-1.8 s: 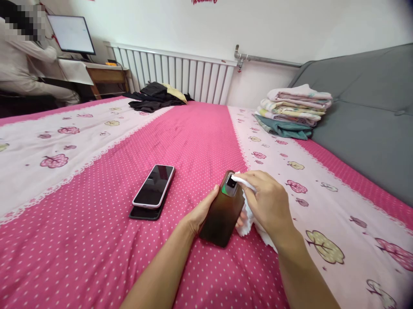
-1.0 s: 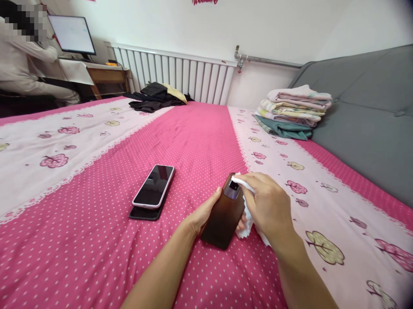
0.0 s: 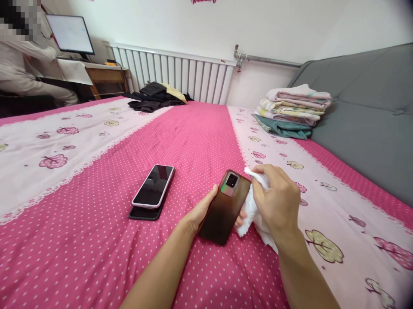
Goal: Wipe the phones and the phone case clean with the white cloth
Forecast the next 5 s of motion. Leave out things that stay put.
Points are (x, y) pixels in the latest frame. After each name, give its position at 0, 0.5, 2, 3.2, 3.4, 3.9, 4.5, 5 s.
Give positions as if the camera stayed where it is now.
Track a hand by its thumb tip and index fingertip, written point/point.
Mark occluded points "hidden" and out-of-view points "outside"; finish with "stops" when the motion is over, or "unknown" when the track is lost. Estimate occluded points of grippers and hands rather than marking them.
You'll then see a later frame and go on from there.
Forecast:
dark iridescent phone: (224, 209) (224, 211) (220, 208) (223, 211) (224, 212) (224, 213) (219, 208) (208, 199)
white cloth: (254, 211) (245, 210) (240, 216) (252, 217) (250, 216) (248, 214) (241, 216) (267, 219)
left hand: (215, 184)/(245, 210) (220, 189)/(241, 207) (217, 186)/(237, 195) (220, 187)/(244, 212) (220, 187)/(243, 216) (221, 189)/(243, 216) (216, 184)/(236, 192) (193, 185)/(217, 191)
right hand: (258, 177)/(252, 172) (249, 181)/(239, 176) (236, 196)/(227, 193) (248, 184)/(238, 179) (246, 184)/(238, 177) (244, 185)/(232, 179) (237, 197)/(224, 194) (229, 196)/(223, 193)

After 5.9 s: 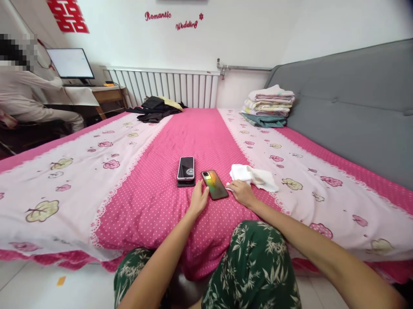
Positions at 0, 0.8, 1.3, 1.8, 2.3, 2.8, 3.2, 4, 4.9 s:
white cloth: (254, 177) (251, 178) (247, 177) stops
left hand: (208, 187)/(207, 180) (200, 205)/(203, 199) (203, 191)/(204, 191) (208, 199)/(210, 193) (208, 201)/(211, 197) (207, 199)/(209, 194) (207, 199)/(209, 192) (208, 202)/(203, 189) (208, 203)/(203, 190)
right hand: (231, 188)/(227, 188) (223, 187)/(225, 185) (212, 181)/(212, 180) (213, 186)/(212, 186) (213, 180)/(213, 180) (211, 186)/(211, 186) (209, 185)/(209, 184) (208, 184)/(205, 184) (212, 193)/(208, 191)

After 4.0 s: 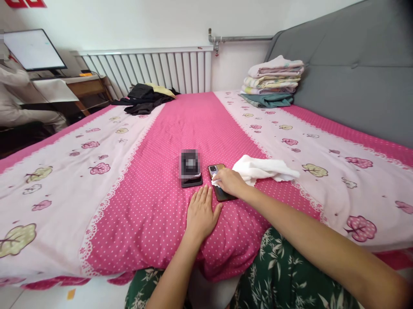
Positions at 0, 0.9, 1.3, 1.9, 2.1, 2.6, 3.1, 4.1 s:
right hand: (217, 181)/(213, 181) (223, 192)/(218, 190) (224, 178)/(221, 178) stops

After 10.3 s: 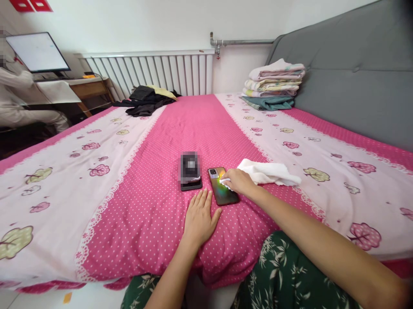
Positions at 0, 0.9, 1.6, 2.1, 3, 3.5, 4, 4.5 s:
right hand: (223, 182)/(220, 181) (223, 182)/(220, 181) (223, 182)/(220, 180) (223, 182)/(220, 180) (227, 186)/(223, 186) (225, 179)/(222, 178) (226, 185)/(223, 180) (230, 190)/(224, 186)

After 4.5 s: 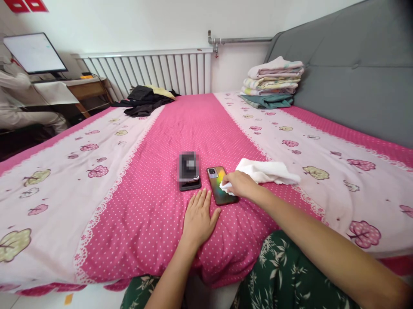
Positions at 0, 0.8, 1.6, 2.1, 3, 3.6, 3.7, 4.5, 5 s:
right hand: (229, 190)/(223, 185) (224, 179)/(223, 181) (223, 182)/(227, 179) (224, 179)/(227, 178) (224, 183)/(228, 180) (225, 183)/(226, 182) (223, 185)/(226, 182) (228, 182)/(223, 181) (225, 183)/(223, 184)

